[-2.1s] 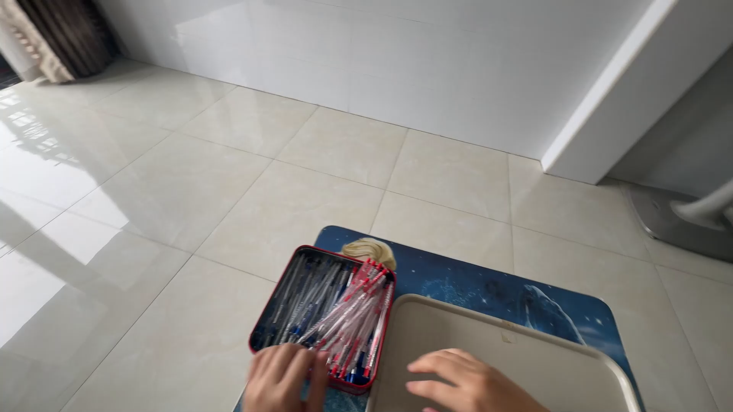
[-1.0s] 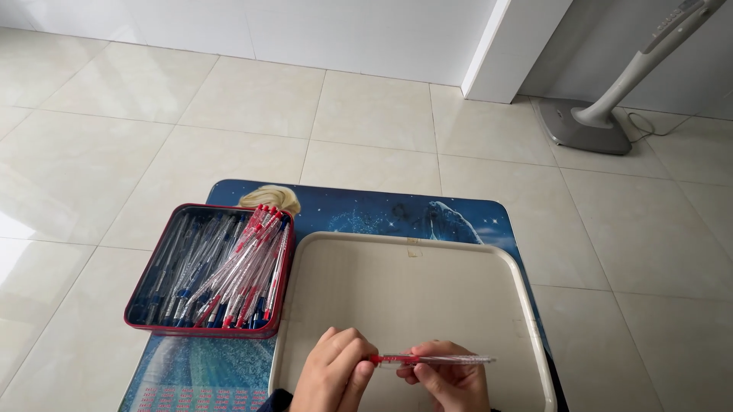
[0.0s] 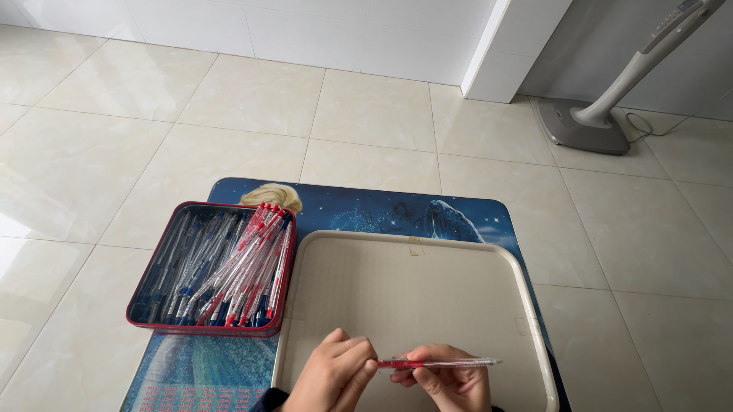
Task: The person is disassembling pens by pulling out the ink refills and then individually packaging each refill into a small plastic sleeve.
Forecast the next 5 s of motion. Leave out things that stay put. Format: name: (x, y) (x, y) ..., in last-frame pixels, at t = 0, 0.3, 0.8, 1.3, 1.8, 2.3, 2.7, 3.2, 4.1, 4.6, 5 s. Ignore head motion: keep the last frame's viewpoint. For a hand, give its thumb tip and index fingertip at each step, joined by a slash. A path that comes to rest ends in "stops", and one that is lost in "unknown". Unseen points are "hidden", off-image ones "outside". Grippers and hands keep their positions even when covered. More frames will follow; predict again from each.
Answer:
clear pen barrel: (442, 363) (441, 347) (445, 348) (448, 338) (445, 341) (430, 358) (443, 347) (464, 358) (500, 271) (512, 243) (490, 329)
red pen plunger: hidden (390, 356) (392, 354) (339, 304) (315, 258) (309, 265) stops
red ink refill: hidden hidden hidden hidden hidden (380, 367) (383, 362) (393, 368) (372, 354) (359, 357) (345, 401)
left hand: (375, 360)/(369, 380) (370, 354)/(371, 366) (382, 369)/(376, 366) (343, 334)/(344, 329) (313, 288)/(314, 268) (374, 366)/(387, 380) (363, 373)/(369, 379) (367, 379)/(373, 385) (349, 361)/(355, 360) (342, 363)/(344, 359) (331, 404)/(336, 401)
right hand: (416, 374)/(412, 359) (433, 352)/(426, 344) (434, 352)/(426, 341) (445, 338)/(434, 330) (440, 341)/(432, 334) (405, 364)/(401, 360) (437, 345)/(421, 354) (476, 343)/(436, 358) (504, 274)/(502, 270) (511, 257)/(513, 252) (502, 350)/(498, 336)

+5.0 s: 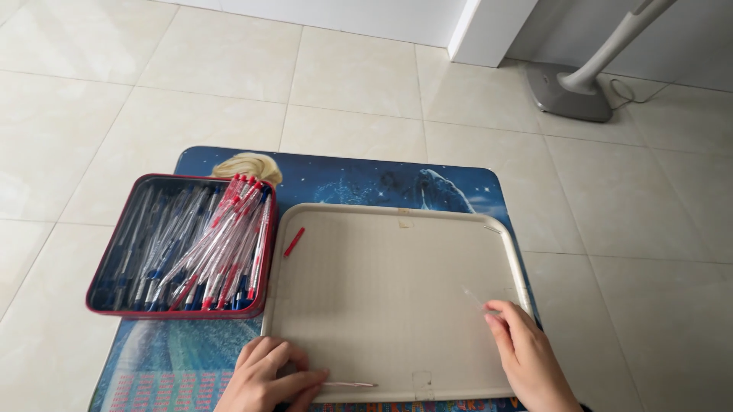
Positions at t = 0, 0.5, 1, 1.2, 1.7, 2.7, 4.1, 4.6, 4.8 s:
clear pen barrel: (486, 308) (522, 311) hidden hidden hidden (525, 336) stops
clear pen barrel: hidden hidden hidden hidden (214, 221) (378, 339) (378, 334) (387, 330) (388, 331)
red pen plunger: hidden hidden hidden hidden hidden (364, 338) (348, 330) (310, 267) (295, 246)
red ink refill: (334, 383) (327, 381) hidden hidden hidden hidden (328, 408) stops
left hand: (319, 388)/(324, 384) (312, 383)/(310, 369) (233, 312)/(229, 298) (199, 253)/(188, 231) (197, 242)/(191, 243) (365, 351)/(360, 338) (338, 329)/(332, 337) (306, 305)/(312, 297) (300, 279)/(296, 280)
right hand: (492, 325)/(488, 310) (505, 325)/(516, 319) (492, 319)/(500, 301) (423, 314)/(427, 291) (416, 311)/(414, 298) (389, 352)/(382, 338) (386, 348)/(389, 333) (393, 343)/(396, 331) (394, 343)/(395, 333)

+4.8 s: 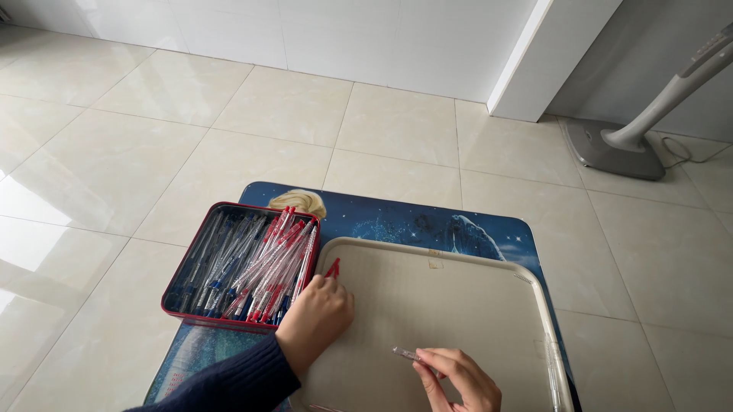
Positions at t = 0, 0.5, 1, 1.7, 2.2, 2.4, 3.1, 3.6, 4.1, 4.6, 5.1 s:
clear pen barrel: (412, 356) (390, 356) (379, 363) (433, 365) (543, 310) (540, 282) (547, 330) (521, 344) (516, 342) (514, 375) (514, 375)
red ink refill: hidden hidden (345, 372) (375, 351) (384, 364) (386, 363) (386, 374) (372, 372) (352, 377) (348, 406) (348, 406)
left hand: (336, 299)/(332, 300) (376, 356)/(385, 333) (359, 383)/(364, 387) (355, 372)/(369, 362) (361, 379)/(368, 376) (364, 375)/(368, 374) (363, 384)/(366, 383) (343, 387)/(343, 387) (322, 396)/(335, 395) (278, 323)/(276, 308) (257, 273)/(250, 283)
right hand: (417, 370)/(419, 359) (413, 373)/(406, 364) (418, 380)/(411, 370) (424, 382)/(418, 349) (529, 317)/(531, 306) (522, 297)/(523, 294) (544, 359)/(541, 322) (520, 365)/(537, 373) (502, 371)/(512, 362) (414, 374)/(415, 376) (412, 366)/(414, 377)

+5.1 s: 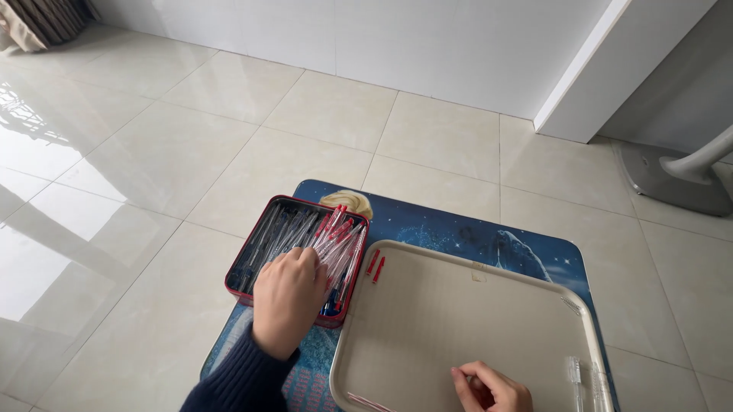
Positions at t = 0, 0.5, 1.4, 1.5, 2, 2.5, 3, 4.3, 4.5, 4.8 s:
clear pen barrel: (325, 243) (435, 366) (492, 367) (492, 365) (487, 365) (490, 354) (494, 351) (586, 392) hidden hidden
red pen plunger: hidden hidden (440, 362) (438, 360) (439, 359) (429, 349) (384, 296) (389, 271) stops
left hand: (320, 265)/(312, 273) (440, 372)/(433, 369) (438, 364)/(442, 357) (439, 367)/(441, 354) (434, 361)/(426, 365) (414, 345)/(410, 360) (387, 317)/(383, 309) (413, 368)/(427, 367) (411, 364)/(426, 360) (398, 367)/(409, 365)
right hand: (457, 377)/(459, 388) (429, 385)/(431, 374) (485, 359)/(458, 360) (481, 362)/(468, 356) (471, 367)/(459, 358) (488, 352)/(473, 346) (494, 347)/(478, 343) (564, 378)/(537, 380) (467, 370)/(460, 358) (515, 374)/(511, 363)

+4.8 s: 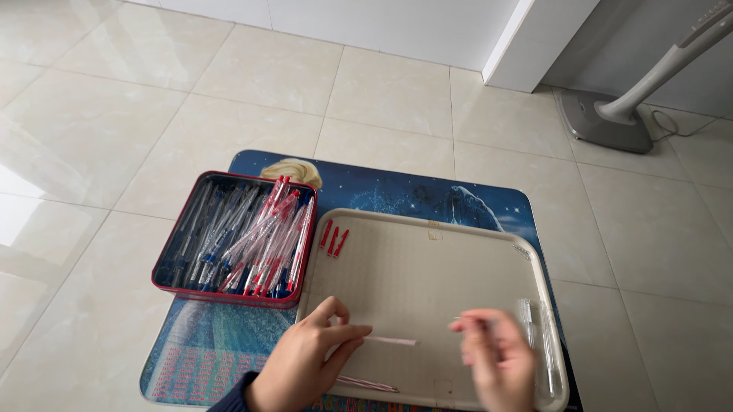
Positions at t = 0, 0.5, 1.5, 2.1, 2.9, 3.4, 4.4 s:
clear pen barrel: hidden hidden (569, 275) (538, 333) hidden hidden hidden
clear pen barrel: hidden hidden hidden hidden hidden (256, 233) (435, 325)
red ink refill: (380, 339) (375, 374) (380, 375) (382, 374) (360, 378) stops
left hand: (354, 343)/(366, 338) (358, 386)/(363, 367) (364, 372)/(361, 352) (367, 373)/(358, 377) (280, 263)/(268, 258) (266, 261)/(253, 274) (392, 350)/(381, 333)
right hand: (468, 329)/(464, 319) (574, 312)/(571, 306) (570, 298)/(560, 288) (532, 335)/(551, 349) (479, 334)/(488, 341) (429, 328)/(439, 346) (417, 339)/(410, 329)

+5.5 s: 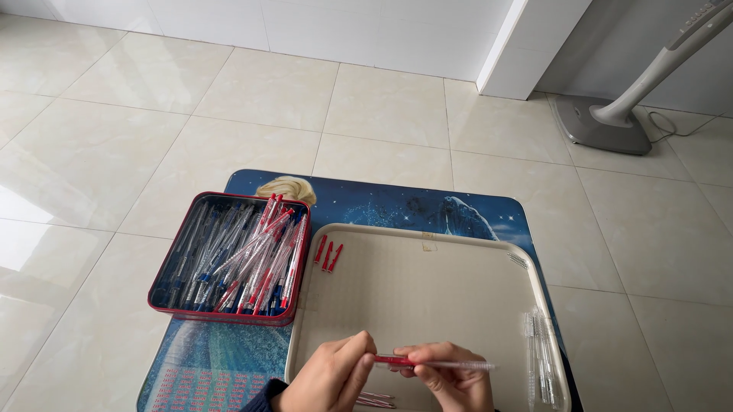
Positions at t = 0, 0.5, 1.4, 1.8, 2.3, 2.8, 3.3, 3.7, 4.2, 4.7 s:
clear pen barrel: (440, 363) (453, 335) (459, 334) (454, 349) (477, 305) (495, 273) (508, 249) (519, 283) (535, 331) (538, 349)
red pen plunger: (392, 360) (365, 336) (318, 254) stops
red ink refill: hidden hidden hidden (391, 351) (389, 349) (385, 350) (379, 341) (375, 350) (370, 370) (362, 387)
left hand: (373, 356)/(368, 368) (343, 341)/(336, 367) (371, 307)/(371, 308) (378, 351)/(389, 366) (374, 357)/(377, 362) (361, 357)/(361, 370) (358, 349)/(361, 353) (357, 357)/(361, 359) (341, 380)/(350, 370) (345, 390)/(344, 392)
right hand: (417, 371)/(414, 363) (445, 338)/(434, 326) (440, 335)/(428, 332) (427, 352)/(425, 352) (442, 348)/(432, 334) (458, 358)/(445, 366) (502, 262)/(507, 266) (564, 288)/(547, 262) (520, 358)/(537, 335) (457, 363)/(456, 353)

